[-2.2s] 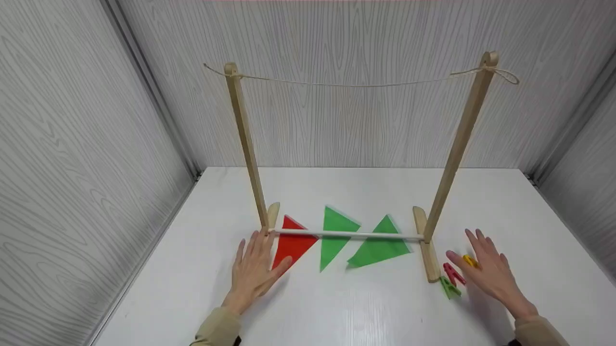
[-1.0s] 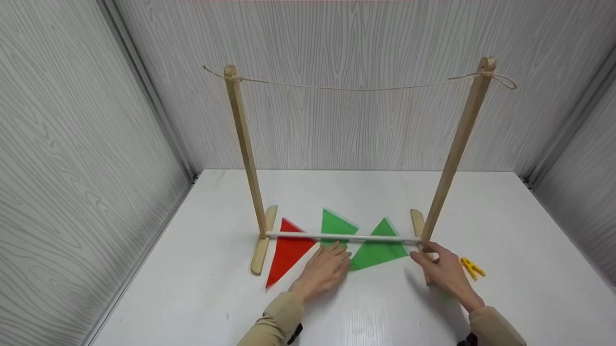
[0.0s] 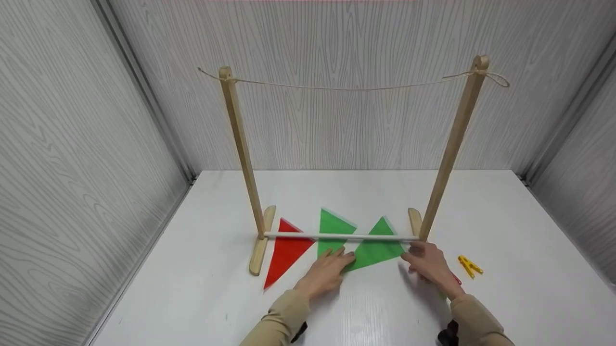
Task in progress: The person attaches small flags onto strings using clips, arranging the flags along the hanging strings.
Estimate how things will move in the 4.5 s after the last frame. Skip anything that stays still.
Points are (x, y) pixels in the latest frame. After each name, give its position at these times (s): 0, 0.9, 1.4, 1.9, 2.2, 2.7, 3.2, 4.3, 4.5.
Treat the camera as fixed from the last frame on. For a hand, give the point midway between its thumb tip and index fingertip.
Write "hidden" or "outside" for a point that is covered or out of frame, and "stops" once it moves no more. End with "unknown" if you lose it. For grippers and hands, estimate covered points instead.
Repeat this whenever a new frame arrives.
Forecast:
green triangular flag: (377, 249) (375, 254) (377, 257) (386, 265) (408, 267) (401, 261) (390, 263) stops
left hand: (343, 259) (352, 263) (352, 265) (352, 261) (354, 257) (356, 241) stops
right hand: (400, 244) (400, 246) (401, 244) (408, 241) (411, 228) (405, 223) (396, 226) stops

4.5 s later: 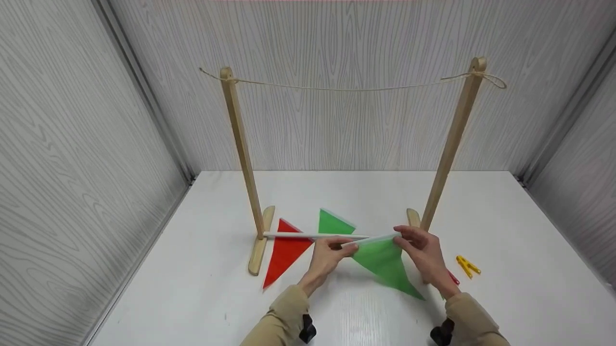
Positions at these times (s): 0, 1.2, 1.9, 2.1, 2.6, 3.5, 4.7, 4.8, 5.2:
green triangular flag: (385, 261) (376, 245) (378, 246) (378, 245) (379, 246) (380, 245) (384, 237) (386, 235) (387, 225)
yellow clothespin: (467, 265) (467, 265) (467, 265) (467, 265) (467, 265) (462, 250) (466, 202) (467, 198) (471, 178)
left hand: (353, 240) (343, 224) (343, 225) (344, 225) (345, 225) (345, 225) (348, 218) (349, 216) (351, 207)
right hand: (391, 229) (459, 241) (466, 258) (465, 260) (465, 261) (461, 248) (471, 197) (471, 191) (476, 172)

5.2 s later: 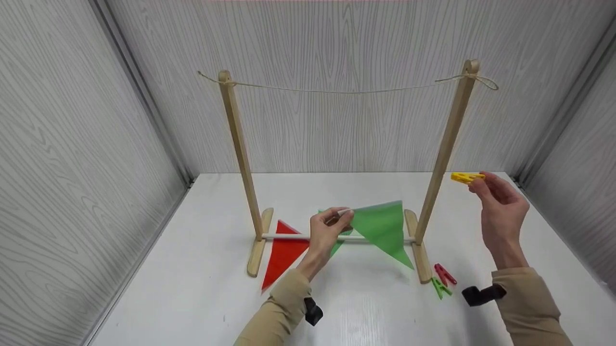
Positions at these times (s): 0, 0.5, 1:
green triangular flag: (385, 226) (387, 213) (391, 195)
yellow clothespin: (466, 178) (469, 151) (468, 129)
left hand: (349, 208) (350, 193) (353, 176)
right hand: (472, 173) (476, 145) (477, 120)

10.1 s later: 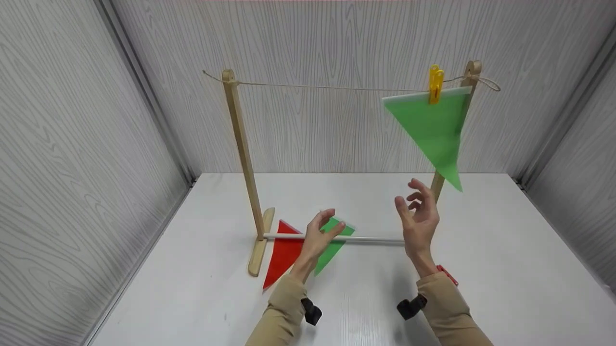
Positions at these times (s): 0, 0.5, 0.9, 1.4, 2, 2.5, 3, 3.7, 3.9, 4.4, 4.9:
green triangular flag: (333, 239) (333, 239) (333, 239) (333, 239) (341, 249) (342, 250) (349, 261) (350, 266) (352, 267) (354, 267) (357, 268)
left hand: (335, 212) (326, 225) (326, 237) (329, 249) (335, 254) (334, 257) (339, 257) (344, 257) (342, 250) (332, 245) (328, 251)
right hand: (400, 185) (379, 213) (367, 228) (359, 239) (362, 243) (359, 244) (357, 249) (355, 251) (356, 251) (358, 249) (360, 249)

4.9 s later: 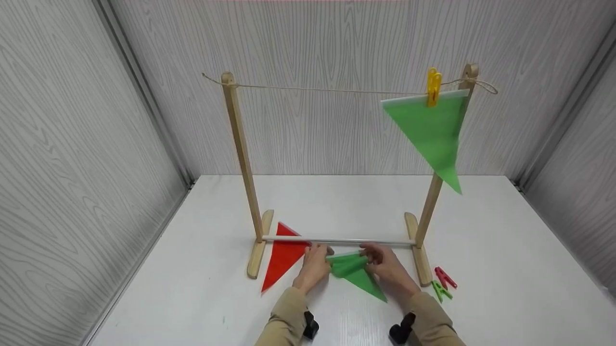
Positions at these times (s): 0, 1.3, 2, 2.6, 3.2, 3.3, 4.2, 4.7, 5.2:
green triangular flag: (356, 270) (358, 268) (355, 262) (354, 253) (351, 245) stops
left hand: (327, 253) (332, 244) (329, 237) (327, 230) stops
right hand: (359, 251) (359, 248) (360, 234) (371, 232) (412, 247) (417, 250) (439, 289) (437, 289) (440, 279)

